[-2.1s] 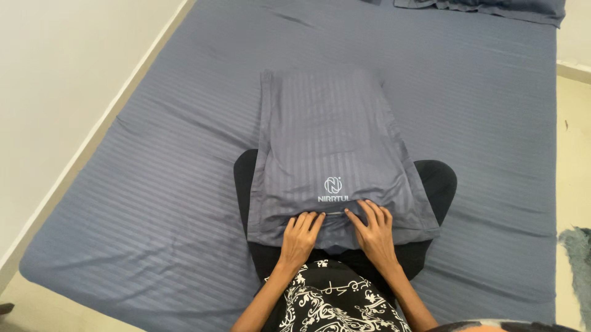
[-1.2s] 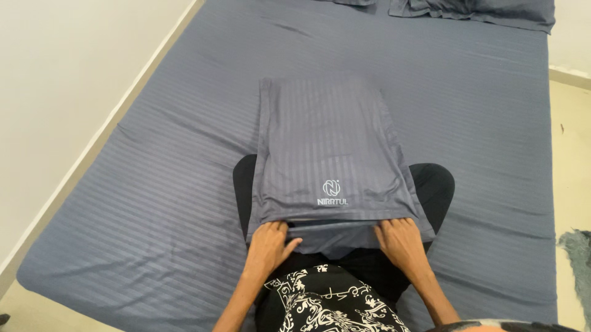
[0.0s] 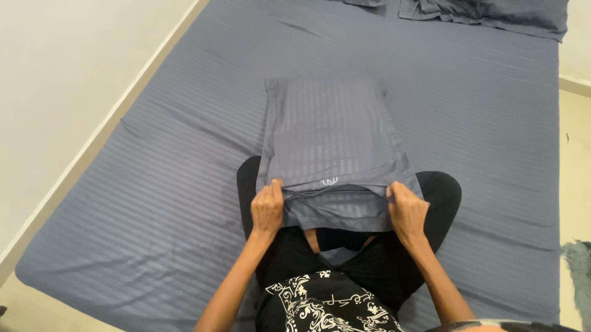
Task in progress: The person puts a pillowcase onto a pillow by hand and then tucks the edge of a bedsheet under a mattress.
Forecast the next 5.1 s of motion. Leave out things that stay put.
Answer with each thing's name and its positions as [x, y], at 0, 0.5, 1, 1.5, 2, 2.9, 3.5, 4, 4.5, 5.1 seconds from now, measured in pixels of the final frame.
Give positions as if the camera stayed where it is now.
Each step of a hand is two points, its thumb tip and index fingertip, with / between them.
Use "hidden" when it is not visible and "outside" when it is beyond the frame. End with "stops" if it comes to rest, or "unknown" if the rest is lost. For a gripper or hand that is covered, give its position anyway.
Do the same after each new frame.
pillow in grey striped pillowcase: [332, 149] [330, 156] [328, 156] [330, 163] [328, 158] [328, 165] [325, 176] [322, 174] [324, 163] outside
left hand: [273, 187]/[274, 181] [276, 227]/[279, 226] [271, 226]/[271, 225] [262, 232]/[262, 223] [254, 229]/[240, 202] [270, 242]/[268, 234] [317, 112]/[309, 94] [312, 112]/[298, 97] [314, 81]/[281, 66] outside
right hand: [395, 195]/[392, 194] [386, 228]/[388, 224] [401, 204]/[395, 205] [402, 250]/[396, 230] [411, 228]/[402, 210] [394, 243]/[392, 234] [322, 104]/[331, 87] [321, 106]/[331, 88] [363, 97]/[384, 90] outside

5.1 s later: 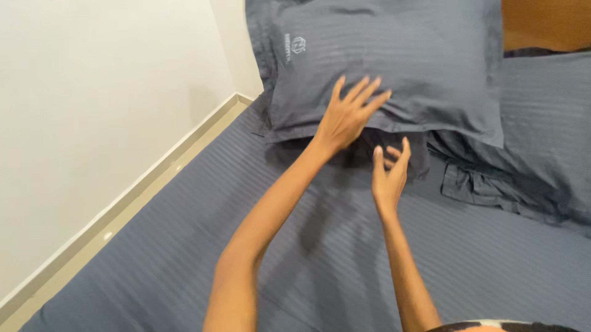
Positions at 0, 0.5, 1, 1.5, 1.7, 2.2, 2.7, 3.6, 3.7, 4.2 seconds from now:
pillow in grey striped pillowcase: [379, 60] [365, 112] [365, 112] [365, 112] [365, 112] [365, 112] hidden hidden hidden hidden
blue-grey striped bedsheet: [323, 263] [323, 263] [323, 263] [323, 263] [323, 263] [323, 263] [323, 263] outside outside outside
left hand: [362, 115]/[381, 96] [281, 238]/[276, 215] [275, 248]/[273, 225] [277, 228]/[280, 208] [279, 234]/[281, 213] [274, 321]/[273, 294] outside outside outside outside
right hand: [378, 154]/[403, 143] [357, 251]/[370, 234] [358, 251]/[372, 235] [361, 247]/[376, 232] [365, 249]/[380, 232] outside outside outside outside outside

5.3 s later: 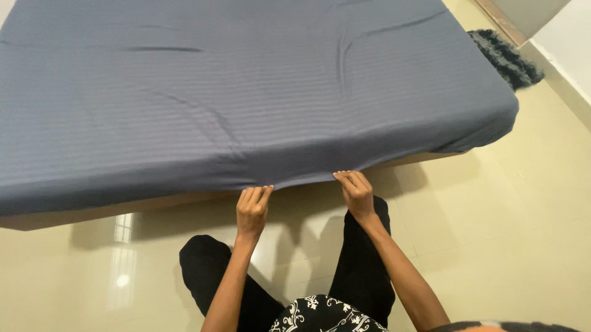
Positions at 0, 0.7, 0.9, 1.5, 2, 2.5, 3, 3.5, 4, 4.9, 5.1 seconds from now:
blue-grey striped bedsheet: [249, 78] [255, 79] [253, 77] [248, 81] [253, 76] [252, 75] [257, 84] [257, 87] [258, 97] [263, 93] [262, 94]
left hand: [268, 192]/[271, 185] [274, 186]/[273, 178] [271, 198]/[272, 179] [272, 182]/[270, 171] [272, 181]/[270, 166] [276, 182]/[273, 168] [286, 154]/[291, 132] [287, 151]/[294, 133] [320, 182]/[314, 138] [329, 168]/[341, 127] [347, 183]/[344, 131]
right hand: [342, 176]/[337, 173] [340, 187]/[332, 179] [332, 198]/[328, 190] [315, 180]/[320, 161] [308, 172]/[311, 158] [301, 150]/[285, 123] [302, 153]/[297, 132] [342, 166]/[329, 125] [344, 166]/[331, 132] [384, 170]/[390, 122] [386, 170]/[390, 127]

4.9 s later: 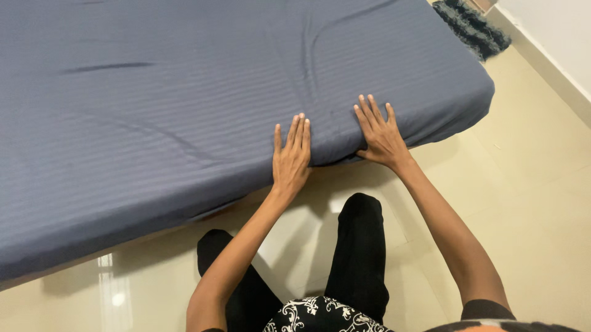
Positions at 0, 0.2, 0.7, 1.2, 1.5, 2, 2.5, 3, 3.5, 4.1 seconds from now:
blue-grey striped bedsheet: [222, 88] [223, 86] [237, 83] [251, 72] [268, 48] [236, 45] [239, 30] [212, 67] [220, 68] [217, 65]
left hand: [301, 163]/[306, 120] [322, 176]/[311, 124] [337, 143]/[350, 110] [335, 176]/[347, 127] [352, 108]/[337, 70] [443, 103]/[455, 81] [400, 58]/[406, 38] [297, 129]/[292, 99] [284, 110]/[297, 78] [283, 140]/[292, 87]
right hand: [358, 156]/[357, 106] [360, 155]/[357, 112] [358, 156]/[356, 115] [423, 156]/[424, 101] [435, 156]/[443, 125] [399, 123]/[408, 96] [389, 102]/[410, 66] [345, 120]/[368, 75] [324, 119]/[314, 84] [327, 126]/[312, 96]

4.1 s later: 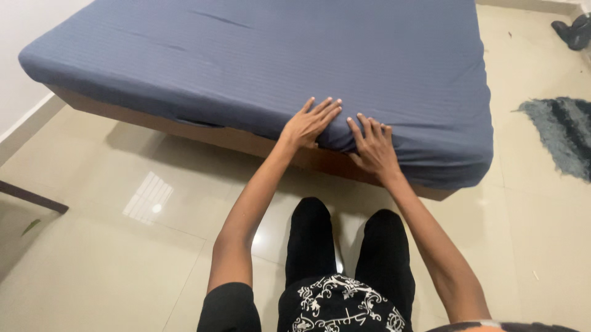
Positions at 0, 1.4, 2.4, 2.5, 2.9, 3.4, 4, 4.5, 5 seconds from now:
blue-grey striped bedsheet: [291, 65] [286, 68] [271, 51] [276, 50] [273, 45] [259, 51] [277, 64] [285, 67] [288, 66]
left hand: [313, 148]/[340, 107] [377, 137]/[404, 118] [369, 153]/[393, 117] [375, 158]/[395, 115] [377, 137]/[397, 114] [382, 145]/[404, 125] [320, 134]/[340, 120] [320, 133]/[340, 119] [285, 129]/[311, 111]
right hand: [355, 155]/[351, 120] [409, 164]/[414, 120] [410, 164]/[398, 129] [403, 162]/[398, 128] [396, 145]/[396, 131] [416, 168]/[420, 121] [352, 157]/[356, 117] [348, 161]/[350, 122] [358, 141]/[350, 111]

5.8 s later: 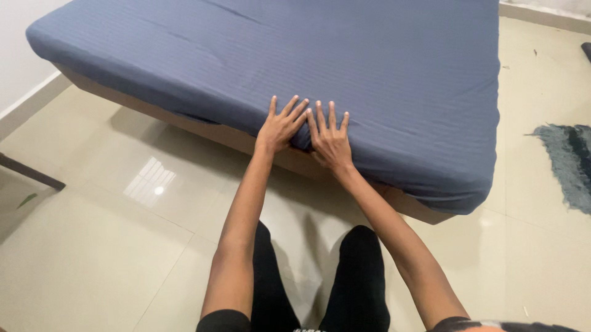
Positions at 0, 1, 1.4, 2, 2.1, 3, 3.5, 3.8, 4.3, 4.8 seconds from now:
blue-grey striped bedsheet: [300, 69] [282, 46] [247, 29] [242, 44] [245, 44] [245, 71] [257, 69] [252, 69] [258, 74] [250, 77]
left hand: [287, 140]/[309, 107] [210, 110]/[218, 81] [187, 110]/[211, 69] [198, 127]/[208, 113] [200, 128]/[209, 115] [155, 132]/[147, 83] [229, 134]/[233, 103] [227, 124]/[241, 97] [233, 141]/[248, 101] [231, 152]/[244, 103]
right hand: [315, 150]/[310, 108] [316, 139]/[339, 110] [225, 115]/[232, 67] [219, 152]/[226, 116] [221, 156]/[229, 123] [244, 152]/[246, 108] [253, 142]/[257, 110] [261, 132]/[258, 120] [279, 159]/[271, 121] [302, 166]/[300, 118]

